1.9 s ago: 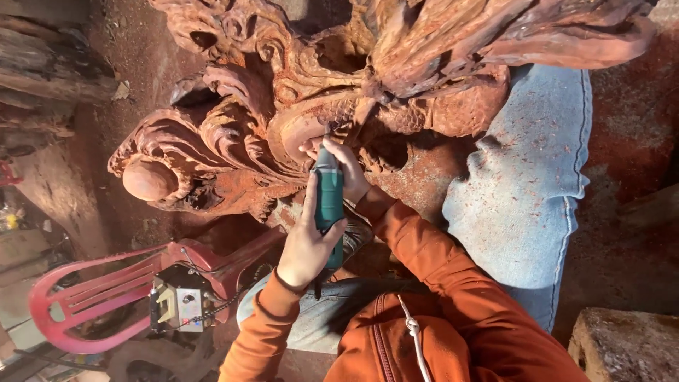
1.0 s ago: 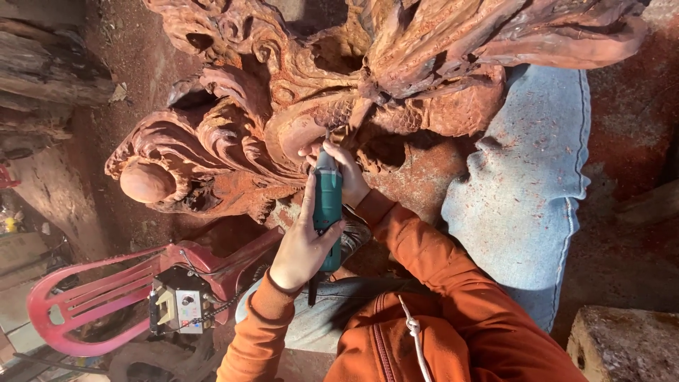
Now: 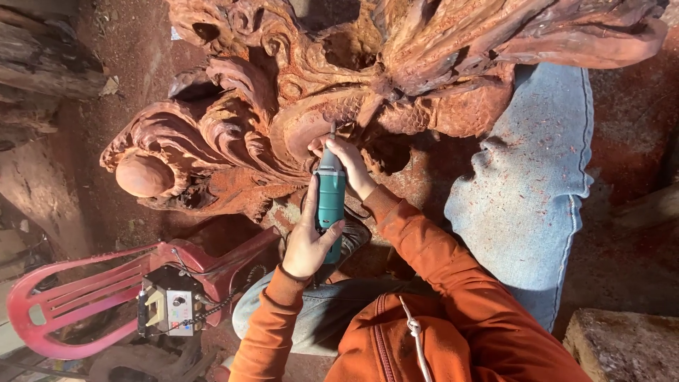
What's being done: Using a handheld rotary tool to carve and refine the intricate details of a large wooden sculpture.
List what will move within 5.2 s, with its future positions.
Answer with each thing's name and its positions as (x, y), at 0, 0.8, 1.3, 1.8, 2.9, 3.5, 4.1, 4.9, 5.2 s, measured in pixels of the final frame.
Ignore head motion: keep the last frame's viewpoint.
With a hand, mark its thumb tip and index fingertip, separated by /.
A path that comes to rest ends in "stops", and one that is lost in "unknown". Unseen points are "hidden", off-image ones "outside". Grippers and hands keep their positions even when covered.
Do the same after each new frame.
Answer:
teal handheld rotary tool: (331, 196) (340, 195) (343, 195) (344, 196) (334, 195) (334, 199) (328, 198) (311, 185) (313, 183)
left hand: (347, 222)/(313, 175) (359, 216)/(322, 173) (363, 215)/(324, 173) (365, 216)/(325, 177) (350, 223)/(317, 173) (355, 218)/(316, 175) (343, 224)/(316, 173) (329, 208)/(305, 153) (330, 204)/(304, 153)

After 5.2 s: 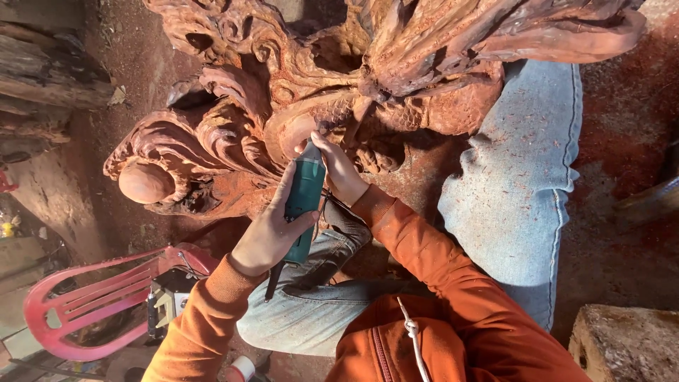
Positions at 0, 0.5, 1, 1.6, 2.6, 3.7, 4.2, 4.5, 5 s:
teal handheld rotary tool: (306, 190) (310, 195) (319, 196) (325, 197) (326, 201) (318, 203) stops
left hand: (321, 210)/(295, 161) (331, 218)/(300, 167) (340, 221)/(307, 172) (344, 222)/(311, 173) (340, 229)/(313, 180) (331, 230)/(309, 181) (326, 230)/(307, 182) (328, 231)/(307, 186) (337, 233)/(307, 190)
right hand: (315, 135)/(303, 157) (316, 135)/(302, 150) (316, 137)/(308, 138) (323, 135)/(318, 133) (328, 146)/(318, 146) (322, 152)/(314, 151) (323, 151)/(315, 152) (320, 153)/(313, 152) (316, 153)/(312, 157)

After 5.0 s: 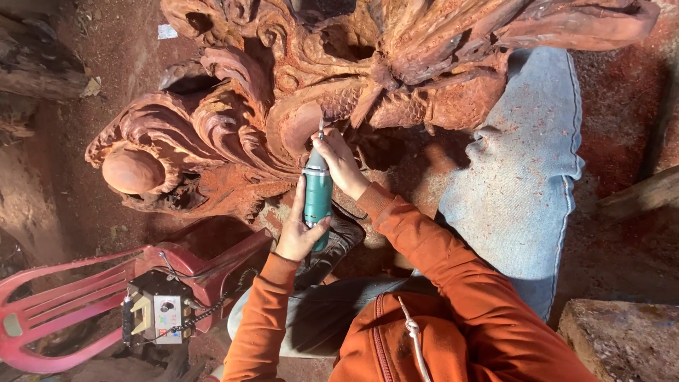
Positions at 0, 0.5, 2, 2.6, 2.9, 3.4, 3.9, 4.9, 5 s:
teal handheld rotary tool: (317, 192) (322, 191) (326, 189) (332, 190) (333, 188) (332, 189) (335, 189) (342, 187) (340, 186)
left hand: (334, 222)/(305, 177) (336, 219)/(310, 170) (339, 216)/(312, 169) (351, 215)/(314, 169) (352, 211)/(314, 167) (351, 210)/(314, 168) (352, 215)/(314, 175) (360, 210)/(323, 168) (355, 213)/(322, 170)
right hand: (316, 139)/(311, 143) (325, 138)/(312, 139) (329, 135)/(316, 136) (324, 133)/(317, 136) (325, 130)/(317, 134) (321, 133)/(315, 134) (322, 134)/(314, 139) (332, 132)/(317, 132) (333, 133)/(317, 131)

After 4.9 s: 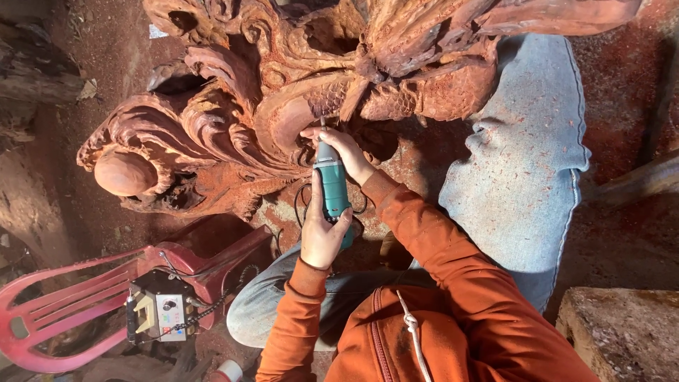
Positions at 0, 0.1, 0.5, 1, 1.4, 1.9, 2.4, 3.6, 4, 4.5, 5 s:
teal handheld rotary tool: (333, 186) (331, 184) (311, 177) (309, 173) (310, 169) (310, 167) (308, 172) (325, 184) (328, 181) (307, 184) (264, 147)
left hand: (352, 208)/(313, 167) (347, 211)/(313, 168) (322, 223)/(302, 163) (310, 217)/(298, 159) (303, 215)/(296, 161) (301, 212)/(295, 158) (298, 215)/(291, 161) (337, 226)/(307, 175) (338, 224)/(308, 174) (317, 225)/(288, 166) (259, 187)/(247, 118)
right hand: (321, 130)/(306, 130) (322, 131)/(306, 130) (327, 127)/(318, 126) (330, 124)/(324, 128) (329, 123)/(331, 117) (334, 123)/(328, 120) (332, 125)/(326, 120) (323, 134)/(312, 131) (328, 130)/(317, 127) (314, 125)/(304, 140) (293, 97)/(282, 116)

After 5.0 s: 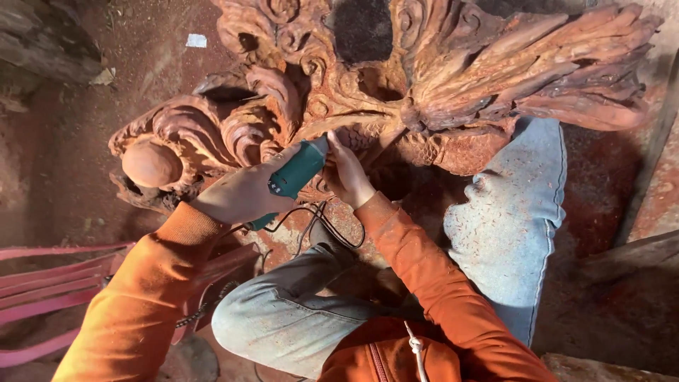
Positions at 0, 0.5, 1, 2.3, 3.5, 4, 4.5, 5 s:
teal handheld rotary tool: (299, 171) (300, 168) (301, 171) (304, 180) (298, 179) (301, 173) (304, 178) (304, 185)
left hand: (297, 207)/(295, 144) (302, 200)/(298, 140) (309, 205)/(301, 141) (313, 215)/(306, 154) (298, 211)/(295, 152) (304, 206)/(298, 147) (308, 213)/(299, 153) (309, 219)/(300, 159)
right hand: (330, 132)/(316, 147) (329, 130)/(322, 149) (327, 138)/(319, 154) (328, 150)/(315, 154) (324, 142)/(304, 144) (326, 138)/(314, 154) (325, 140)/(312, 150) (326, 150)/(309, 150)

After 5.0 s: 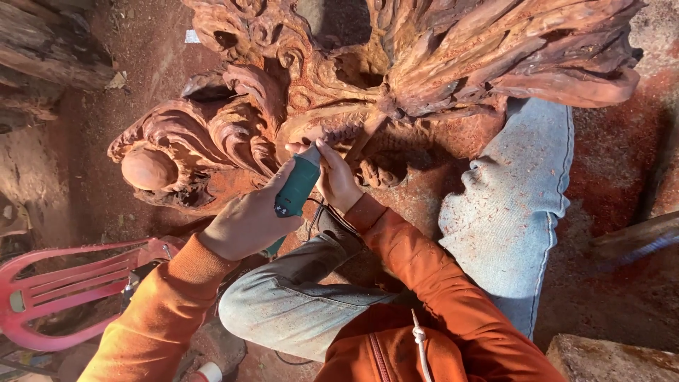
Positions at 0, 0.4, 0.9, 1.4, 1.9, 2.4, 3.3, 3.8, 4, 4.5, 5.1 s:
teal handheld rotary tool: (298, 184) (302, 186) (304, 190) (310, 191) (310, 194) (316, 209) (332, 206) stops
left hand: (300, 222)/(290, 159) (305, 224)/(294, 160) (306, 226)/(297, 168) (314, 225)/(299, 169) (313, 227)/(298, 171) (322, 242)/(302, 192) (344, 238)/(315, 194) (348, 235)/(315, 193) (349, 237)/(316, 194) stops
right hand: (322, 143)/(304, 146) (324, 143)/(303, 143) (326, 144)/(306, 149) (326, 141)/(302, 141) (326, 140)/(302, 142) (325, 154)/(312, 158) (333, 155)/(319, 161) (327, 156)/(320, 161) (331, 151)/(324, 163) stops

